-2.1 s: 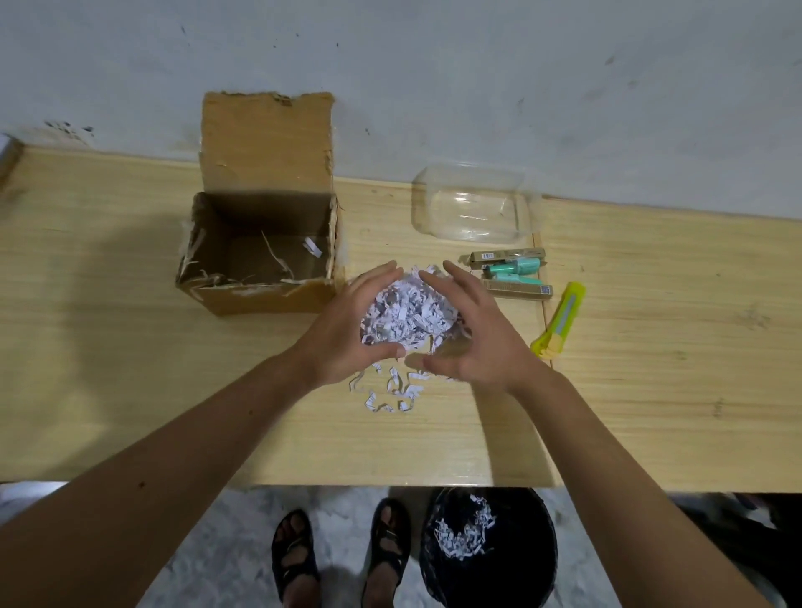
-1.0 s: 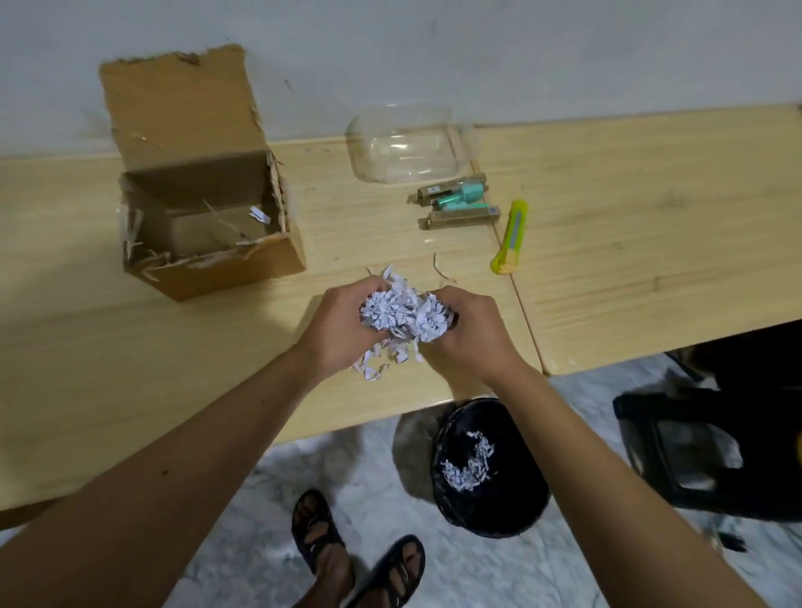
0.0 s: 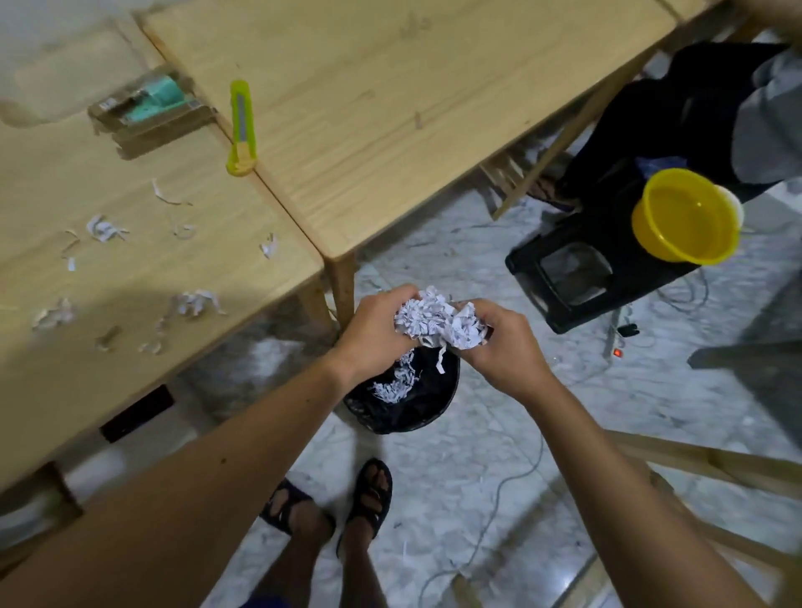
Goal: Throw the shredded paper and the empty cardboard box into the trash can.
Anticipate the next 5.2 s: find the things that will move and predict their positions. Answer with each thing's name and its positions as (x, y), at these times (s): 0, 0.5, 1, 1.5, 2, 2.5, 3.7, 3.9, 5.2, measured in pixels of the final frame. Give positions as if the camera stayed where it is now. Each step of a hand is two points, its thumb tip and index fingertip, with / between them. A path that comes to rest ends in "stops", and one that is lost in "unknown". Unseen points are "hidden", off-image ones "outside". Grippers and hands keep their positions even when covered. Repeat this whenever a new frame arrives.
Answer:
clump of white shredded paper: (439, 321) (412, 355) (390, 372) stops
small bunch of paper scraps: (132, 282) (132, 282) (132, 282) (132, 282) (132, 282) (107, 281) (136, 323) (152, 310) (355, 335)
left hand: (421, 340)/(422, 307) (431, 371)/(421, 308) (380, 322)/(375, 276) (62, 283)/(35, 250) (30, 328)/outside (12, 331)/outside (9, 334)/outside (12, 332)/outside (14, 328)/outside
right hand: (441, 337)/(447, 315) (448, 361)/(448, 323) (421, 325)/(417, 301) (203, 315)/(221, 215) (148, 316)/(113, 277) (107, 288)/(108, 200) (135, 331)/(122, 329) (152, 309)/(135, 302) (365, 325)/(362, 326)

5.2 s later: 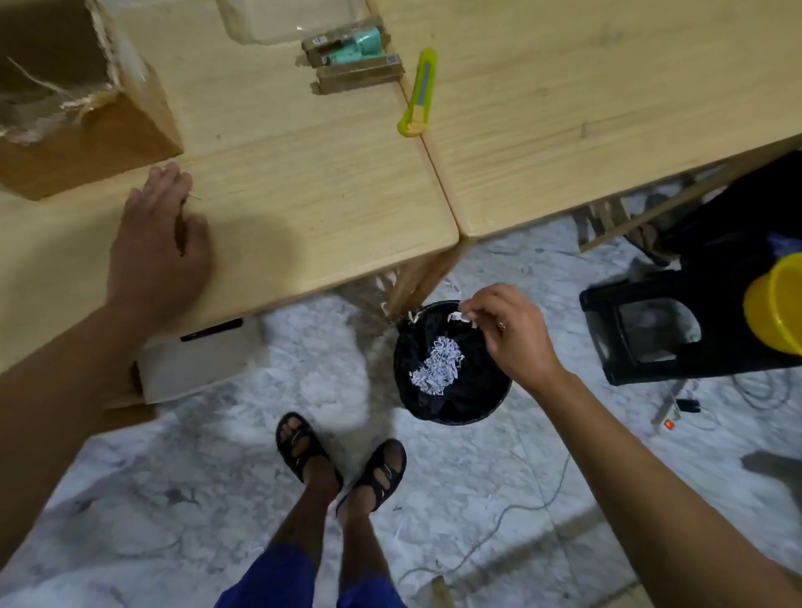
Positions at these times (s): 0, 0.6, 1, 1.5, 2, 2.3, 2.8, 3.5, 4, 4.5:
small bunch of paper scraps: (459, 316) (482, 348) hidden hidden hidden hidden hidden hidden hidden hidden
brown cardboard box: (73, 100) (73, 100) (73, 100) (73, 100) (109, 114) (125, 121) (145, 134) (439, 163) (516, 321) (440, 357)
left hand: (194, 214)/(181, 175) (189, 213)/(169, 171) (191, 216)/(180, 180) (16, 212)/(42, 204) outside outside outside (377, 73)/(364, 18) (567, 277)/(555, 244) (517, 303)/(503, 254)
right hand: (472, 309)/(468, 310) (504, 333)/(509, 323) (471, 281)/(479, 269) (187, 139)/(200, 94) outside outside (69, 40)/outside (533, 91)/(564, 57) (662, 335)/(683, 315) (572, 358)/(587, 336)

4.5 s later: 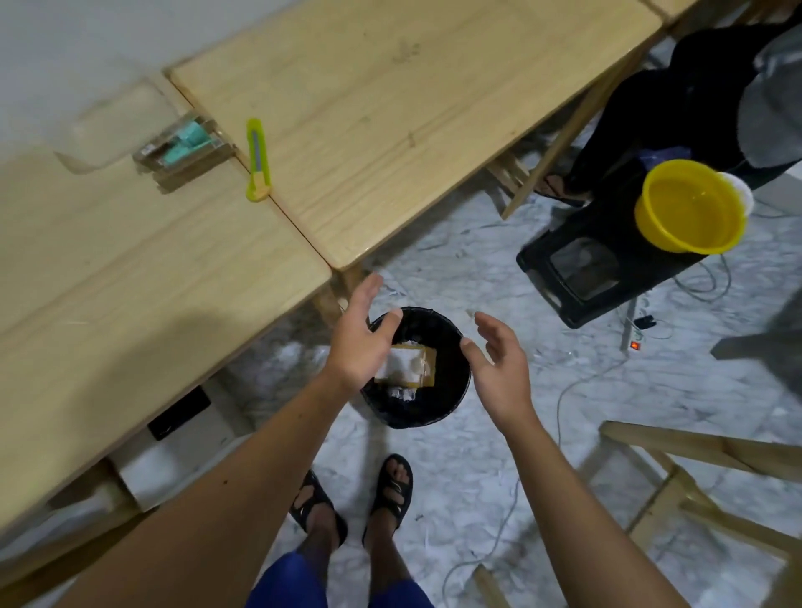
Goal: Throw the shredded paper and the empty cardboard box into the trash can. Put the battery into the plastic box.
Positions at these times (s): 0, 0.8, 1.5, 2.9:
bunch of teal batteries and brown packs: (184, 150) (184, 150) (179, 157) (103, 114)
left hand: (398, 311)/(376, 273) (102, 244)/(66, 212) (102, 246)/(57, 214) (104, 248)/(62, 219)
right hand: (464, 340)/(474, 315) (212, 192)/(206, 147) (191, 190)/(177, 136) (109, 128)/(89, 94)

